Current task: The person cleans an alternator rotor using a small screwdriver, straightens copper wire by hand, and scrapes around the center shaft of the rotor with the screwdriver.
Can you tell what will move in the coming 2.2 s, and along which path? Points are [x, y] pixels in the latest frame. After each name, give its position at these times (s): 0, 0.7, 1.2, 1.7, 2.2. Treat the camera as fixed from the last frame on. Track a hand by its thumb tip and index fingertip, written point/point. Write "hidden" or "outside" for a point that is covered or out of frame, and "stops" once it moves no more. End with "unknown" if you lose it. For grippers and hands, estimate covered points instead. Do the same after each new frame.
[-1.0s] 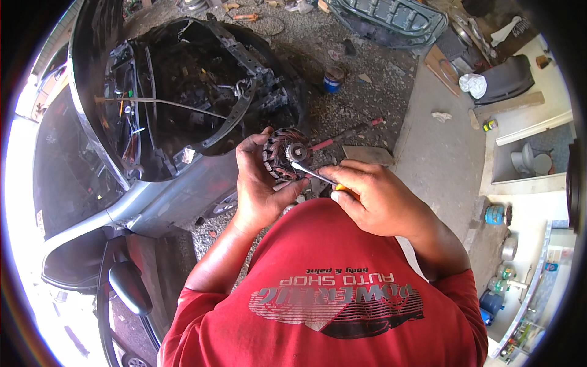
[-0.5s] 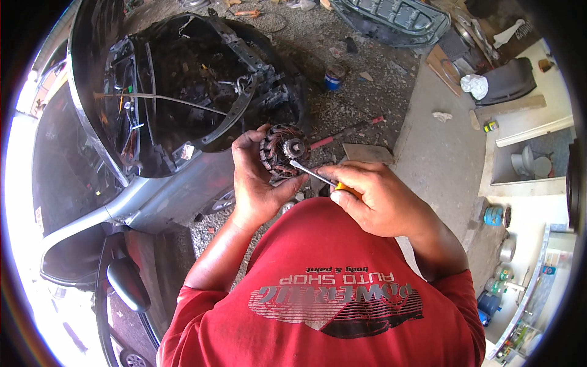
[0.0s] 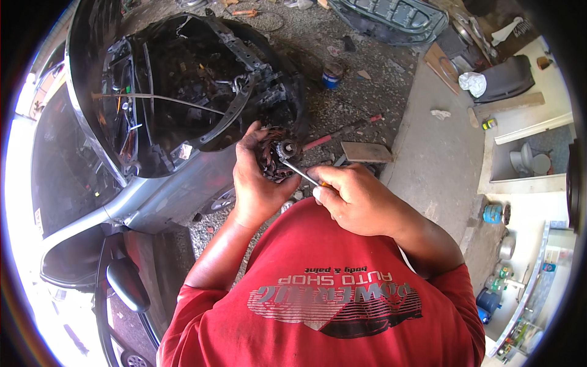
alternator rotor: [278, 154] [294, 168] [286, 166] [297, 174] [302, 184]
small yellow-handled screwdriver: [315, 181] [330, 158] [298, 168] [306, 170] [310, 169]
left hand: [296, 168]/[263, 128] [316, 184]/[289, 143] [305, 171]/[282, 134] [317, 189]/[296, 160] [322, 200]/[311, 165]
right hand: [321, 193]/[318, 186] [323, 169]/[320, 152] [301, 178]/[300, 167] [311, 177]/[308, 173] [310, 179]/[312, 182]

